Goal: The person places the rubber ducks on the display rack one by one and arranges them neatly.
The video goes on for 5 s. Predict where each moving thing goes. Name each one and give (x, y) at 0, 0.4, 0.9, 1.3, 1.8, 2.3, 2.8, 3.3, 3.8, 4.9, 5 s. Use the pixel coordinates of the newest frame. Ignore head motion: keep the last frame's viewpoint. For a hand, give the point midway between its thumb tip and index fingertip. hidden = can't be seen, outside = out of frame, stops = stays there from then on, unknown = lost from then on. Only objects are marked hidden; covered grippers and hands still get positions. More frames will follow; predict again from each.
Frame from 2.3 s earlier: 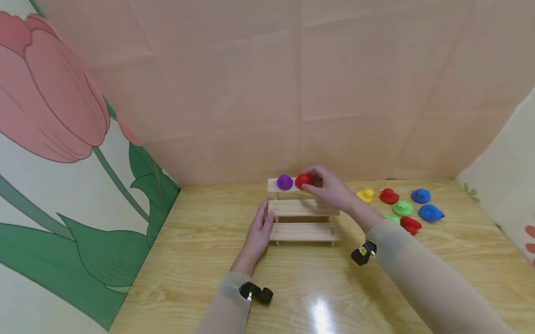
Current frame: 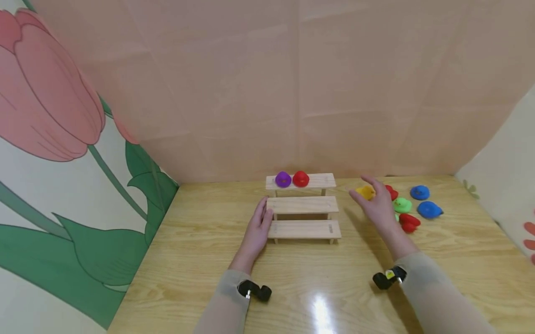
yellow rubber duck: (365, 193) (364, 193) (360, 194) (349, 198) (350, 198) (350, 198) (354, 188) (348, 180) (336, 177) (321, 178) (320, 178)
right hand: (367, 182) (366, 185) (362, 189) (357, 194) (356, 194) (357, 194) (362, 185) (358, 177) (346, 176) (329, 176) (329, 176)

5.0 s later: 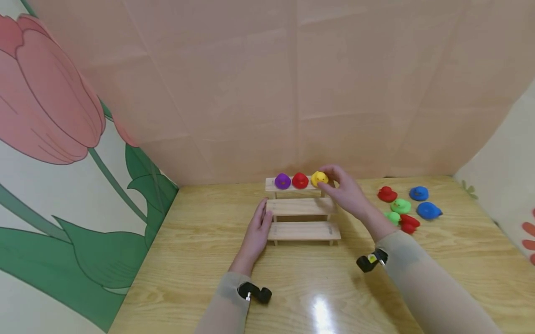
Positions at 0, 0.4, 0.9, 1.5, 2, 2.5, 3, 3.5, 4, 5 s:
right hand: (328, 178) (327, 178) (326, 178) (339, 183) (362, 196) (393, 204) (416, 209) (414, 217) (411, 222) (415, 219)

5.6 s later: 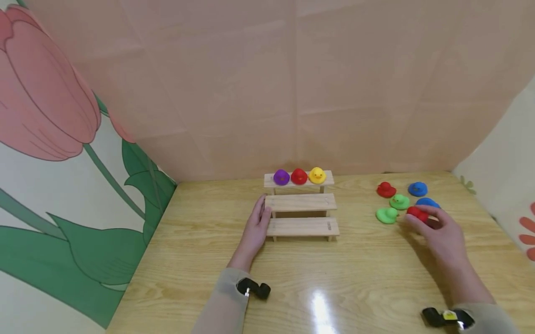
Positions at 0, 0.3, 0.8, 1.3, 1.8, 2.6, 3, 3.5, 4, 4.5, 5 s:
red rubber duck: (417, 215) (413, 211) (383, 199) (345, 196) (316, 199) (289, 200) (283, 200) stops
right hand: (420, 212) (419, 208) (391, 198) (353, 195) (324, 198) (297, 200) (289, 201) stops

